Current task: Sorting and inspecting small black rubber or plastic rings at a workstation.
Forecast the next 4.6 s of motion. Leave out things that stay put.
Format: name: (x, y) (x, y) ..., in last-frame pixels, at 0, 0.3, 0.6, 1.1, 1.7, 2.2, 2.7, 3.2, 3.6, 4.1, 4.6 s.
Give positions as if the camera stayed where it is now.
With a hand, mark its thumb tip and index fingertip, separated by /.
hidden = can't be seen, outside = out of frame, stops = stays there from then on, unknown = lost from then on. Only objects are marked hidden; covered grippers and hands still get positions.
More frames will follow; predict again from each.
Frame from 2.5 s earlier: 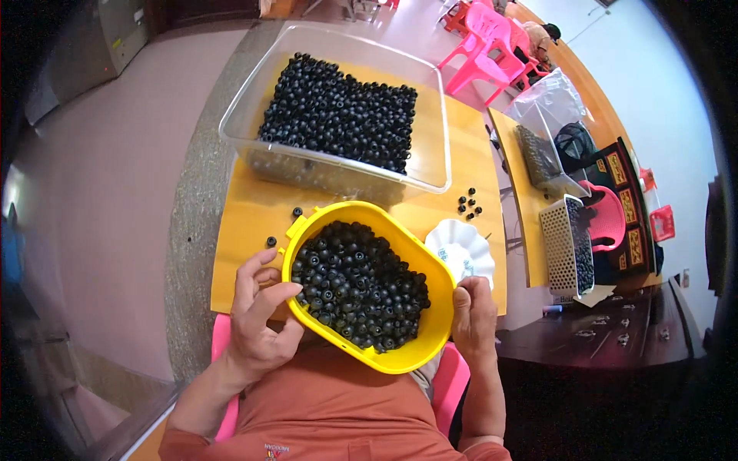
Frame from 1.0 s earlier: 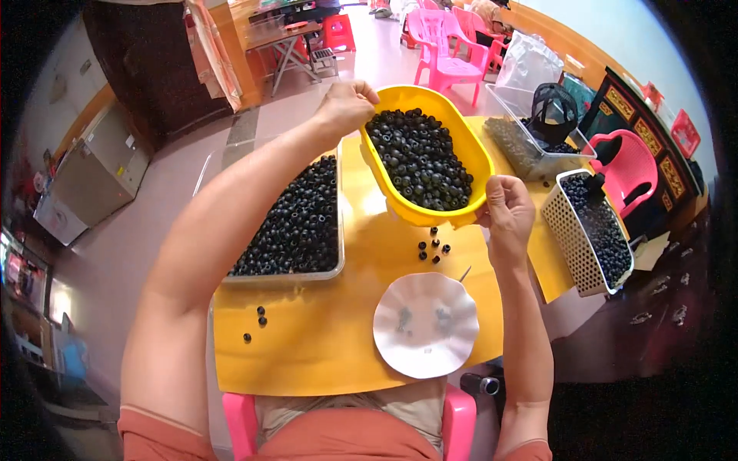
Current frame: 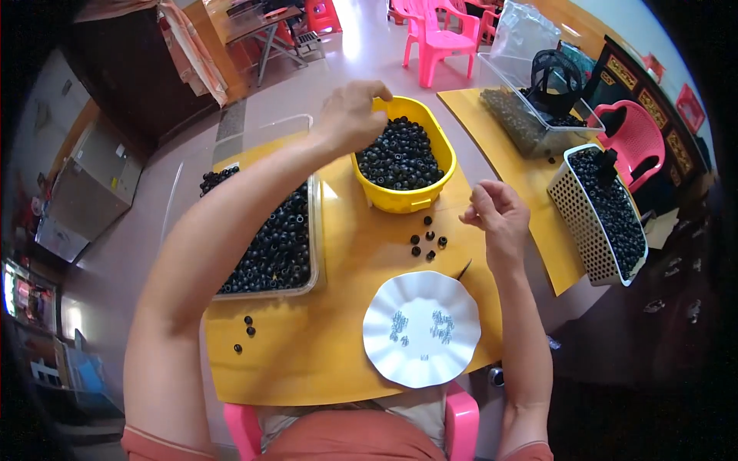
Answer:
small black ring: hidden (445, 277) (373, 369) hidden hidden (338, 403) (333, 401) (337, 408) (341, 406) (340, 408) hidden
left hand: (378, 111)/(378, 98) (386, 257)/(390, 239) (364, 362)/(372, 347) (337, 415)/(338, 400) (331, 416)/(335, 408) (330, 403)/(337, 394) (324, 396)/(335, 395) (325, 399)/(336, 397) (331, 404)/(340, 397) stops
right hand: (474, 189)/(472, 187) (439, 283)/(440, 267) (367, 376)/(371, 361) (340, 427)/(329, 412) (340, 422)/(344, 417) (365, 413)/(368, 408) (434, 355)/(436, 345) (419, 338)/(415, 329) (419, 337)/(415, 331) (424, 336)/(420, 331) (472, 324)/(470, 316)

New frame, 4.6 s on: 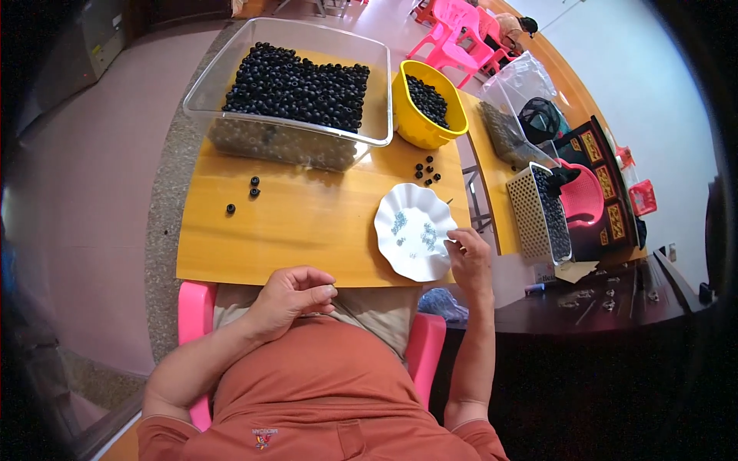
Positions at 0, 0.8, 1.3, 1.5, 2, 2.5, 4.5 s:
left hand: (326, 289)/(331, 283) (326, 287)/(330, 283) (325, 288)/(329, 283) (325, 288)/(328, 284) (325, 288)/(329, 284) (326, 289)/(329, 283) (338, 299)/(343, 291)
right hand: (449, 243)/(450, 235) (430, 249)/(431, 244) (430, 251)/(431, 242) (425, 257)/(425, 249) (421, 255)/(421, 253) (419, 253)/(418, 253) (359, 298)/(361, 291)

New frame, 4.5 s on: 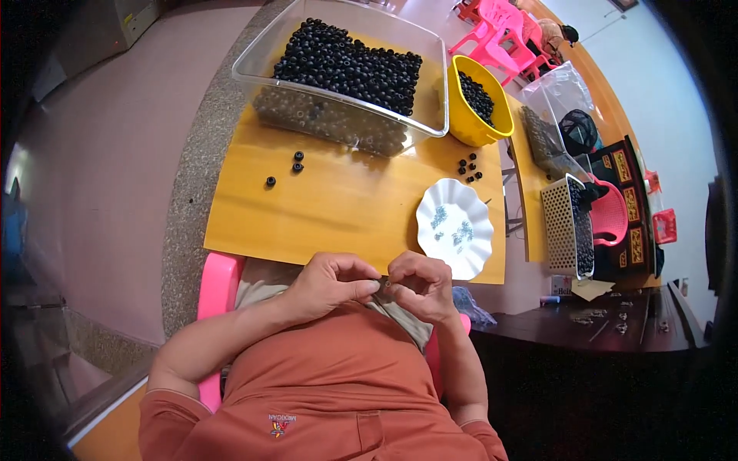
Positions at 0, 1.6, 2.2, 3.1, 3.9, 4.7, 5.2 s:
left hand: (374, 286)/(379, 279) (372, 288)/(370, 278) (370, 287)/(368, 276) (369, 276)/(366, 269) (356, 275)/(354, 258) stops
right hand: (394, 288)/(397, 281) (380, 287)/(377, 285) (380, 284)/(371, 285) (420, 108)/(418, 98) (362, 128)/(367, 129) (358, 130)/(360, 126) (357, 126)/(358, 121)

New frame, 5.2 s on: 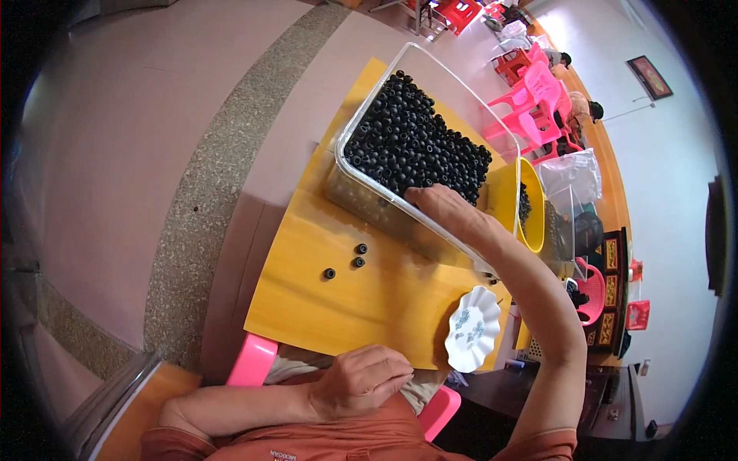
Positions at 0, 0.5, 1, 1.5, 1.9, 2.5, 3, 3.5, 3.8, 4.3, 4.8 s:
small black ring: hidden hidden hidden hidden (491, 260) (426, 328) (409, 342) (404, 352) stops
left hand: (405, 378)/(404, 371) (404, 370)/(401, 363) (400, 364)/(398, 355) (398, 359)/(396, 352) (397, 358)/(394, 351) (397, 360)/(394, 353) (397, 360)/(398, 351) (395, 359)/(397, 350) (395, 359)/(396, 350) (395, 363)/(395, 353) (394, 361)/(391, 348)
right hand: (416, 216)/(417, 209) (430, 214)/(422, 205) (435, 213)/(438, 206) (464, 213)/(458, 203) (496, 265)/(493, 249) (425, 334)/(429, 329) (411, 348)/(414, 338) (410, 357)/(411, 348) (408, 360)/(408, 350) (408, 362)/(406, 356) (400, 359)/(395, 353)

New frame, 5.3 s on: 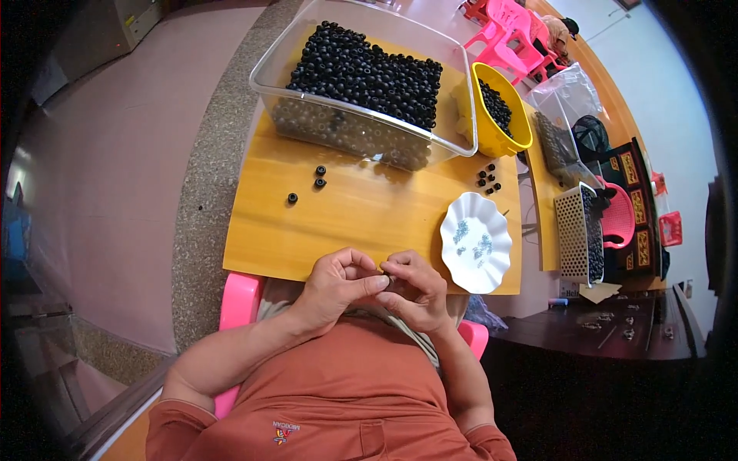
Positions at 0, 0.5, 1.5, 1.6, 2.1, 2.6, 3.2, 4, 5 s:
small black ring: (386, 274) (392, 277) (389, 277) (389, 278) (389, 280) (387, 279) (388, 274) (491, 213) hidden
left hand: (379, 280)/(375, 269) (382, 275)/(389, 270) (384, 282)/(388, 283) (383, 282)/(387, 283) (383, 282)/(386, 284) (380, 282)/(386, 282) (382, 276)/(387, 276) stops
right hand: (382, 294)/(384, 268) (384, 287)/(391, 262) (386, 287)/(393, 264) (387, 286)/(394, 265) (388, 287)/(392, 268) (385, 287)/(389, 269) (386, 281)/(393, 263) (482, 219)/(497, 208) (496, 139)/(497, 132)

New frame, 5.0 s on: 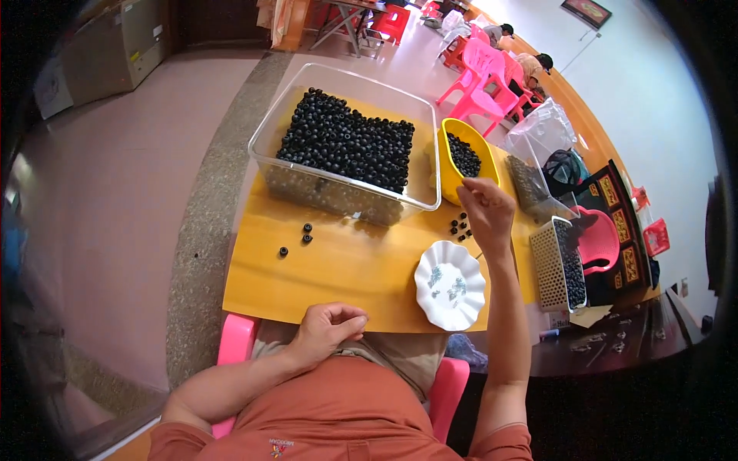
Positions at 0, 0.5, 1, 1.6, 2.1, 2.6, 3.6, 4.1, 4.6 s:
right hand: (462, 191)/(462, 184) (353, 195)/(349, 187) (321, 247)/(317, 234) (384, 193)/(380, 190) (374, 189)/(364, 185) (366, 196)/(354, 180) (356, 196)/(349, 193) (353, 196)/(350, 194) (354, 189)/(347, 188)

